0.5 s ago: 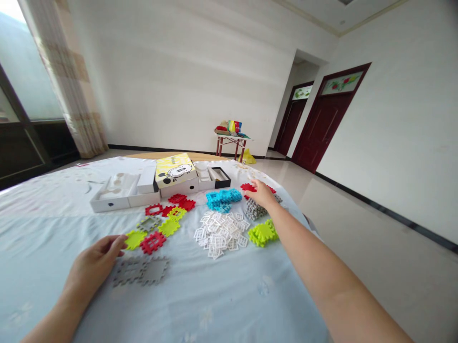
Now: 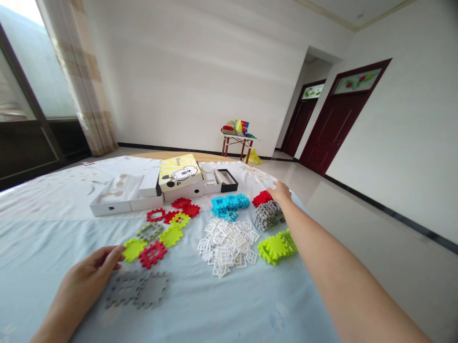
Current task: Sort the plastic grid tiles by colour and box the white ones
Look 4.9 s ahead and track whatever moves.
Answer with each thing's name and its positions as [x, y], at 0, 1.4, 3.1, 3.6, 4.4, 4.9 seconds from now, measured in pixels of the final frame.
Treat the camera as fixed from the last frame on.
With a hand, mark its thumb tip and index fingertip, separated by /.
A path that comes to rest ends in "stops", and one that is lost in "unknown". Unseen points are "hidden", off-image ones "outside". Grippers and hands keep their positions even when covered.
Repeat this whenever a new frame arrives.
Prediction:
red frame tile: [156, 215] [156, 215] [275, 185] [278, 194] hidden hidden
lime green grid tile: [180, 220] [180, 220] [180, 220] [180, 220] [180, 220] [178, 252]
red four-hole grid tile: [171, 217] [151, 233] [149, 249] stops
left hand: [125, 250]/[123, 252] [86, 250]/[104, 244] unknown
right hand: [268, 189]/[273, 183] [146, 245]/[154, 226] [272, 190]/[278, 184] [278, 195]/[282, 191] [205, 230]/[202, 222] [174, 267]/[172, 258]

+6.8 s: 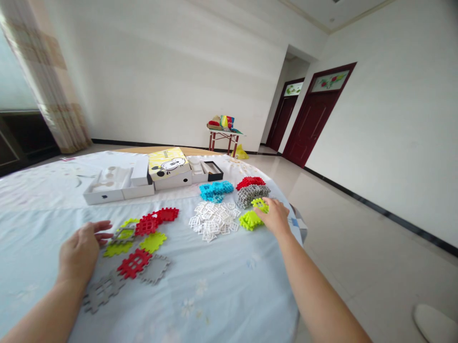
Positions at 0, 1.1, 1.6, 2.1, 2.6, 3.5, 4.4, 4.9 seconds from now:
solid lime green tile: [153, 242] [153, 242] [165, 229] [170, 235] [171, 230] hidden hidden hidden
left hand: [93, 227]/[110, 225] [152, 236]/[148, 242] [163, 234]/[162, 237] [171, 226]/[169, 216] [173, 237]/[173, 222] [240, 200]/[233, 194] [124, 239]/[127, 228] [117, 223]/[115, 220]
right hand: [257, 208]/[263, 199] [196, 251]/[191, 252] stops

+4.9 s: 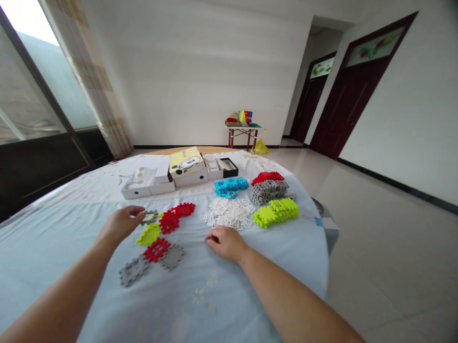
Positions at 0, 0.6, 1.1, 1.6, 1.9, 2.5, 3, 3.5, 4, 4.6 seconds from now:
grey open tile: [149, 217] [155, 230] [175, 204] [256, 178] hidden hidden hidden hidden hidden hidden
red four-hole grid tile: [169, 223] [169, 223] [169, 223] [169, 223] [169, 223] [169, 223] [169, 223] [173, 220] [174, 232] [178, 231]
left hand: [145, 215]/[144, 212] [161, 235]/[157, 227] [179, 212]/[173, 202] [259, 187]/[249, 182] [267, 184]/[254, 177] [173, 200]/[170, 203] [169, 224]/[166, 217] [169, 222]/[166, 221] [173, 237]/[171, 223] [170, 278]/[184, 247]

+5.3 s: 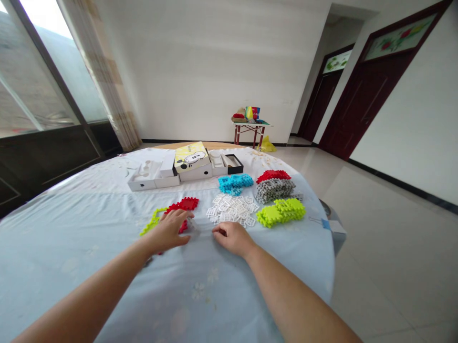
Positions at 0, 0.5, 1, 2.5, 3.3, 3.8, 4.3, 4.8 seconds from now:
solid grey tile: [190, 227] [189, 232] [214, 198] hidden hidden hidden hidden hidden
grey four-hole grid tile: [136, 262] [136, 262] [136, 262] [136, 262] [148, 233] [161, 207] [188, 223] [189, 226]
left hand: [188, 237]/[195, 219] [193, 242]/[189, 227] [220, 205]/[216, 194] [170, 212]/[167, 215] [151, 243]/[158, 224] [167, 214]/[166, 196] [181, 208]/[176, 195] [152, 207]/[153, 206]
right hand: [215, 235]/[212, 234] [215, 234]/[212, 234] [215, 234]/[212, 234] [215, 234]/[212, 234] [216, 234]/[212, 235] [215, 234]/[213, 235] [215, 235]/[211, 235] [194, 233]/[184, 221]

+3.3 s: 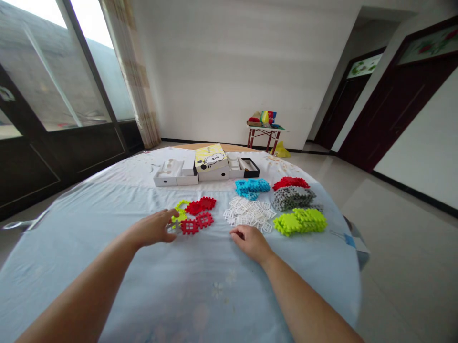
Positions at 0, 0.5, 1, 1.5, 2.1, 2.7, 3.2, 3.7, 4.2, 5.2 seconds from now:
grey four-hole grid tile: [172, 226] [186, 203] [207, 221] [208, 224] [296, 181] [311, 189] [310, 191] [311, 191] hidden hidden
left hand: [174, 235]/[180, 218] [191, 210]/[190, 193] [202, 206]/[197, 193] [176, 202]/[175, 201] [175, 202]/[174, 204] [174, 203]/[174, 204] [177, 203]/[175, 204] [177, 204]/[176, 204] [176, 202]/[178, 203] [158, 199]/[165, 199]
right hand: [234, 235]/[230, 235] [233, 235]/[230, 235] [233, 235]/[229, 235] [212, 231]/[203, 219] [291, 185]/[295, 177] [310, 187]/[313, 189] [308, 195]/[305, 188] [308, 193]/[308, 190] [235, 200]/[231, 196] [182, 217]/[180, 211]

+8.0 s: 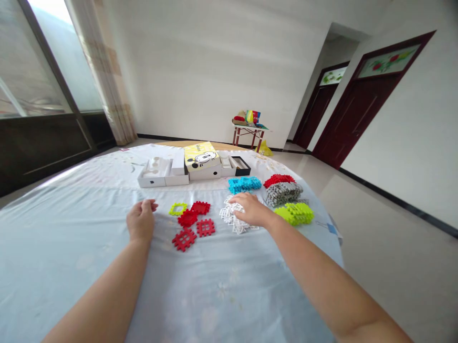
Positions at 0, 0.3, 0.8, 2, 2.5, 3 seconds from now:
lime green frame tile: [178, 209] [178, 209] [171, 213] [194, 222] [217, 210] [292, 202]
right hand: [236, 213]/[229, 204] [189, 216]/[184, 209] [169, 224]/[174, 214] [190, 227]/[192, 214] [215, 220]/[209, 202] [297, 209]/[284, 195]

